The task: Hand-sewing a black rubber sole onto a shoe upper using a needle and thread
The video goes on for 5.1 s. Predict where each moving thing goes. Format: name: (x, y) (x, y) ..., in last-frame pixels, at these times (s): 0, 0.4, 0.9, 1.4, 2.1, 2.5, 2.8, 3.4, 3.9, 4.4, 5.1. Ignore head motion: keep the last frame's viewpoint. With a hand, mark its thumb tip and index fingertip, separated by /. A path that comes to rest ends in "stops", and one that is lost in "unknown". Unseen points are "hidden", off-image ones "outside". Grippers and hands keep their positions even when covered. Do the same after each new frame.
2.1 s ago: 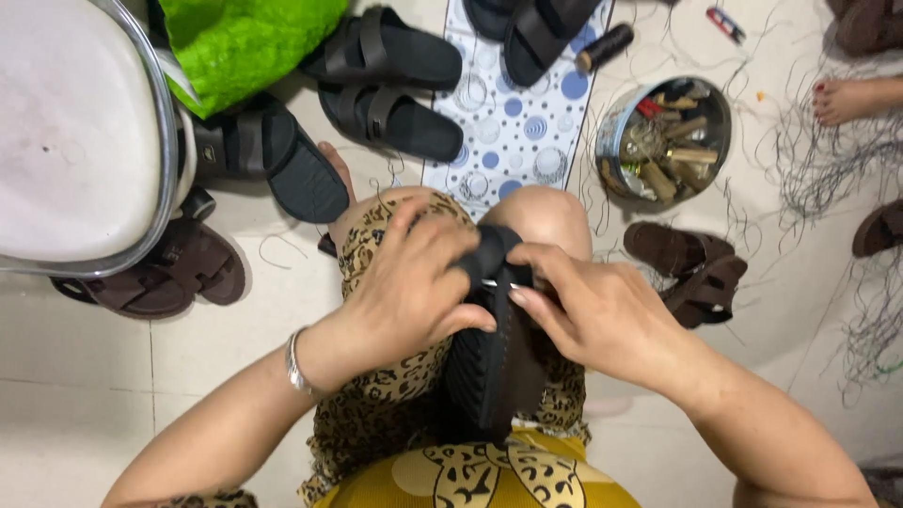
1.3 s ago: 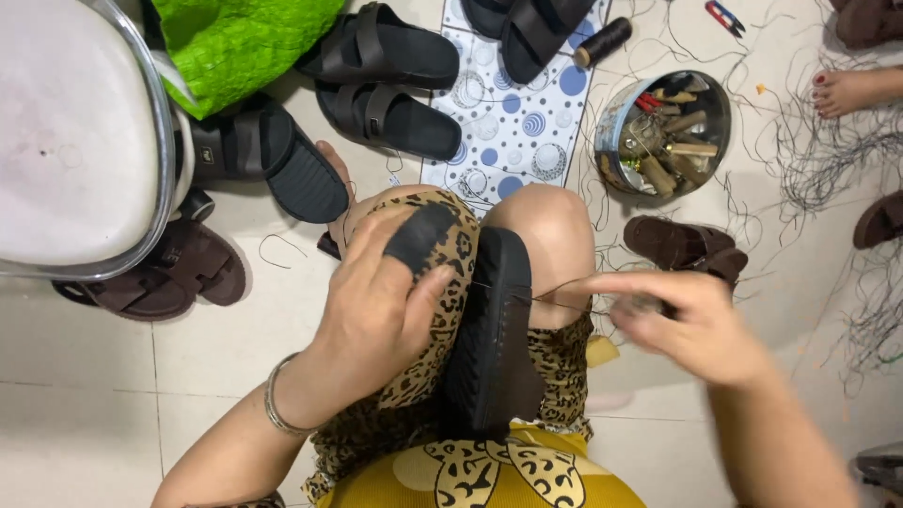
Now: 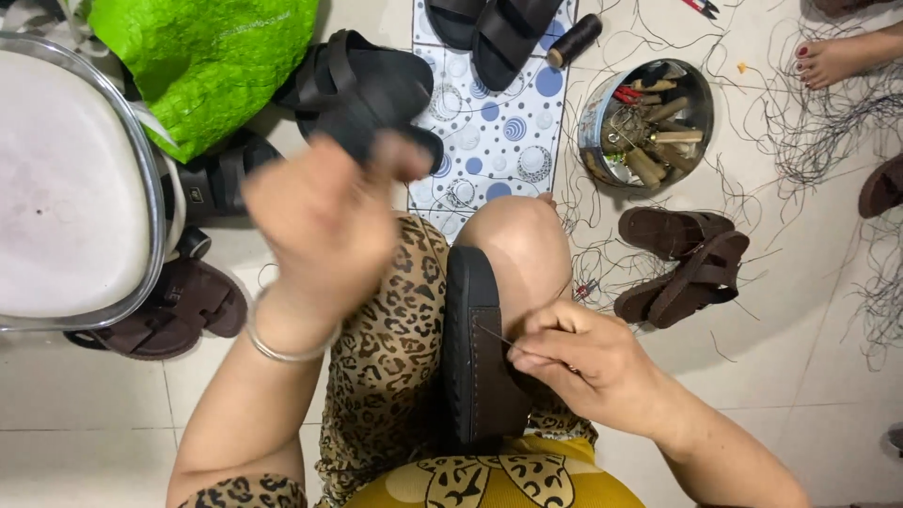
dark brown sandal with black ribbed sole: (480, 347) (480, 347) (480, 347) (477, 343) (471, 335) (458, 299) (467, 292) (475, 281) (458, 303) (455, 305) (453, 319)
wooden-handled sewing awl: (543, 358) (633, 242) (551, 297) hidden hidden hidden hidden hidden (610, 296) (499, 287) (496, 280)
dark sewing thread: (494, 334) (529, 256) (541, 256) (522, 255) (525, 262) (525, 274) (525, 274) (525, 274) (525, 274) hidden hidden
left hand: (397, 139)/(395, 166) (251, 136)/(268, 153) (444, 317)/(428, 292) (454, 316)/(417, 331) (306, 333)/(318, 302) (453, 422)/(427, 396) (460, 404)/(429, 379) (459, 393)/(435, 376) (301, 294)/(255, 267) (447, 320)/(424, 264) (458, 310)/(437, 253)
right hand: (521, 360)/(514, 352) (587, 239)/(588, 225) (523, 313)/(508, 268) (511, 280)/(502, 303) (598, 233)/(590, 214) (488, 340)/(476, 318) (494, 343)/(482, 326) (501, 338)/(493, 326) (603, 300)/(601, 239) (532, 305)/(478, 280) (522, 291)/(487, 264)

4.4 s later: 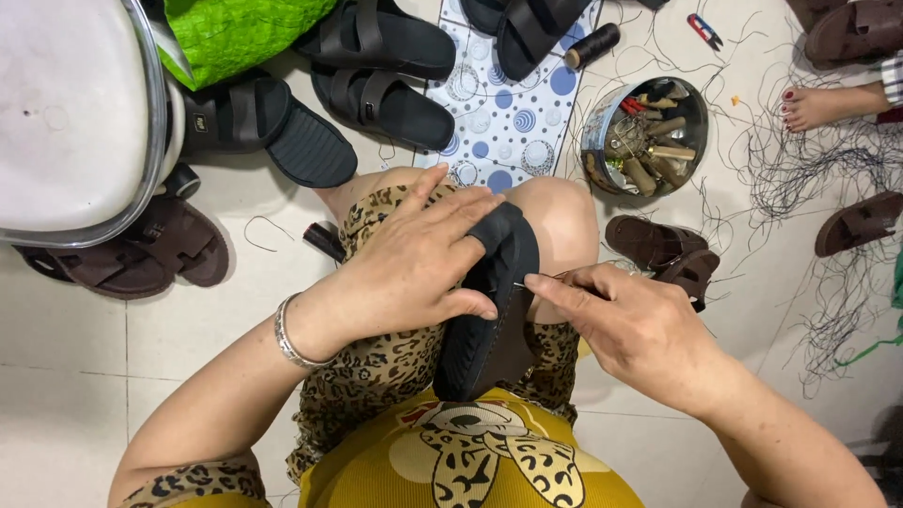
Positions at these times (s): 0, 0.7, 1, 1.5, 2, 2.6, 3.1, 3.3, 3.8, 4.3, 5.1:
wooden-handled sewing awl: (550, 292) (551, 285) (551, 282) (629, 305) (704, 327) (612, 326) (551, 302) (568, 291) (602, 270) (605, 284) (612, 323)
dark sewing thread: hidden hidden hidden hidden (559, 280) (562, 275) (555, 262) (553, 261) (548, 259) (562, 278) (567, 255)
left hand: (491, 318)/(474, 257) (503, 310)/(488, 248) (461, 285)/(453, 291) (494, 313)/(482, 307) (480, 276)/(474, 272) (480, 291)/(480, 257) (465, 292)/(457, 288) (454, 299)/(430, 314) (440, 309)/(399, 331) (456, 345)/(415, 367) (445, 11)/(461, 49)
right hand: (578, 315)/(534, 282) (573, 300)/(543, 267) (541, 291)/(544, 262) (552, 293)/(549, 257) (690, 350)/(670, 280) (564, 329)/(559, 323) (580, 285)/(564, 250) (656, 210)/(650, 199) (670, 188)/(645, 199) (884, 204)/(879, 189) (572, 310)/(563, 329)

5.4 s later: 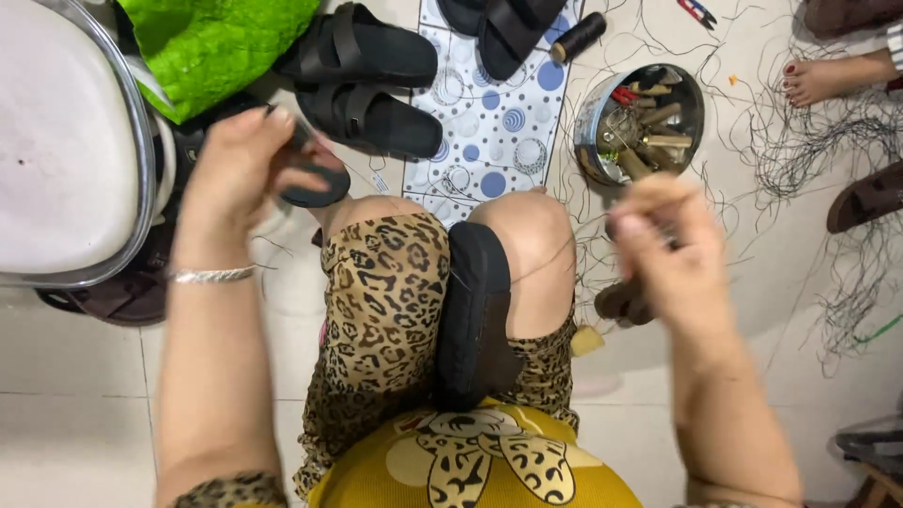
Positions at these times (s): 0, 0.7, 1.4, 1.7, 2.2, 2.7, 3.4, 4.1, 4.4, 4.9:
wooden-handled sewing awl: (663, 233) (532, 306) (516, 306) (520, 306) (538, 314) (583, 340) hidden hidden (585, 360) (578, 303)
dark sewing thread: (543, 265) (547, 287) (546, 288) (545, 288) (544, 288) (518, 309) (547, 277) (535, 287) (526, 339) (503, 297)
left hand: (287, 116)/(305, 129) (473, 327)/(449, 262) (453, 300)/(417, 296) (436, 301)/(446, 297) (454, 335)/(450, 343) (420, 295)/(421, 275) (473, 308)/(463, 301) (441, 328)/(425, 360) (477, 176)/(478, 181) (370, 66)/(391, 87)
right hand: (621, 223)/(633, 194) (550, 327)/(506, 297) (506, 313)/(505, 281) (513, 317)/(512, 283) (555, 325)/(524, 286) (544, 354)/(548, 356) (519, 328)/(511, 312) (591, 269)/(605, 226) (546, 360)/(537, 354) (556, 290)/(547, 319)

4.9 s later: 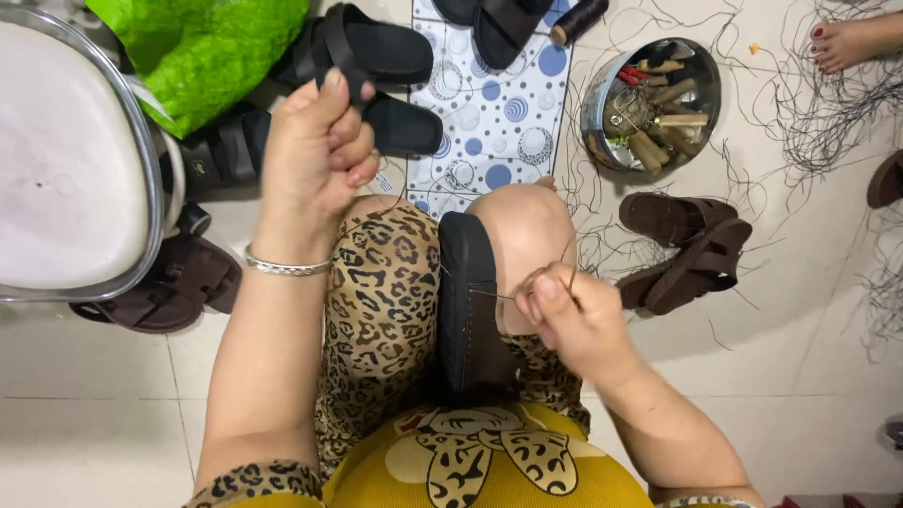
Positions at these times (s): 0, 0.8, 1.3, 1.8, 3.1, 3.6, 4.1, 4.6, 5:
dark brown sandal with black ribbed sole: (471, 308) (471, 308) (440, 326) (451, 326) (450, 355) (457, 384) (457, 384) (457, 384) (447, 302)
wooden-handled sewing awl: (567, 296) (594, 287) (602, 284) (542, 318) (576, 301) (579, 322) hidden hidden hidden
red-handled thread snips: hidden hidden (620, 221) (494, 258) (545, 241) (534, 263) (498, 282) (504, 243) (539, 241)
dark sewing thread: (491, 294) (494, 266) (494, 266) hidden hidden hidden hidden hidden hidden
left hand: (335, 70)/(359, 89) (122, 281)/(124, 283) (480, 275)/(451, 274) (405, 267)/(412, 274) (462, 317)/(412, 303) (381, 309)/(389, 314) (396, 323)/(387, 356) (331, 358)/(348, 384) (479, 214)/(426, 185)
right hand: (542, 283)/(537, 314) (550, 285)/(571, 283) (612, 236)/(624, 209) (482, 281)/(498, 254) (531, 269)/(542, 234) (525, 289)/(537, 263) (512, 289)/(520, 273) (513, 265)/(528, 250) (607, 214)/(615, 212)

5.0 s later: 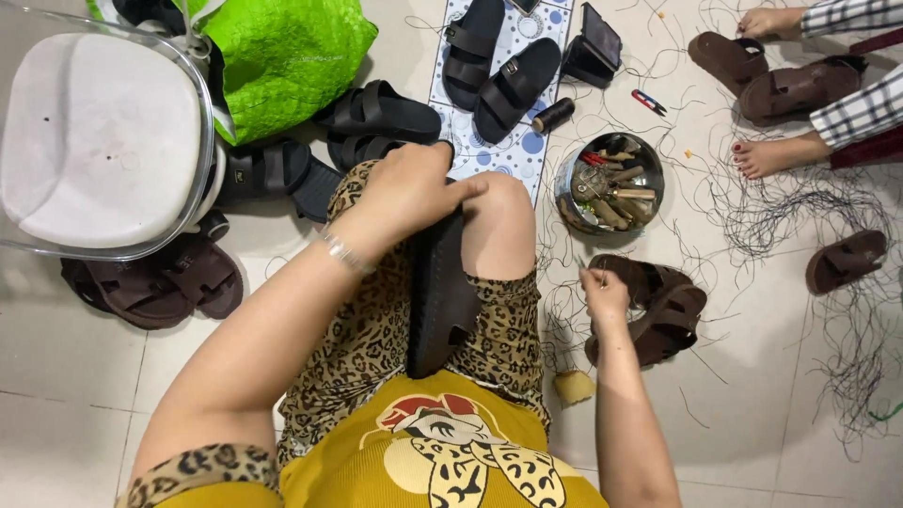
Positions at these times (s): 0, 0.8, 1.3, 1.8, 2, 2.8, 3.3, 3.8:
dark brown sandal with black ribbed sole: (440, 275) (459, 258) (459, 235) (467, 231) (466, 230) (466, 225) (478, 219) (478, 219)
wooden-handled sewing awl: hidden hidden (505, 313) (503, 324) (502, 329) (488, 322) (547, 323) (547, 323)
red-handled thread snips: (518, 243) (567, 266) stops
left hand: (474, 185)/(437, 173) (433, 345)/(406, 324) (489, 363)/(462, 296) (418, 316)/(404, 287) (460, 367)/(455, 266) (475, 356)/(465, 274) (437, 461)/(471, 422) (385, 334)/(400, 307)
right hand: (581, 272)/(589, 273) (594, 275)/(589, 251) (472, 319)/(486, 265) (532, 351)/(506, 323) (527, 359)/(490, 332) (510, 345)/(499, 324) (456, 388)/(436, 315) (625, 239)/(631, 231)

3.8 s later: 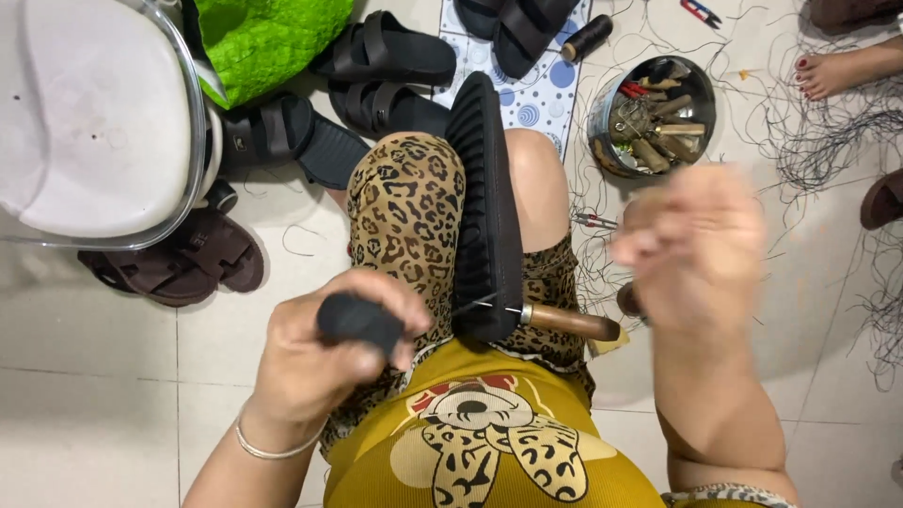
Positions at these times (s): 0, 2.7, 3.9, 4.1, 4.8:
dark brown sandal with black ribbed sole: (484, 206) (484, 206) (468, 177) (465, 172) (466, 180)
wooden-handled sewing awl: (567, 322) hidden (512, 315) (511, 313) (508, 308)
left hand: (380, 356)/(394, 322) (39, 225)/(42, 200) (477, 336)/(454, 278) (474, 340)/(461, 257) (457, 334)/(460, 319)
right hand: (671, 211)/(680, 201) (686, 262)/(688, 218) (527, 322)/(502, 297) (489, 306)/(493, 289) (514, 309)/(499, 286)

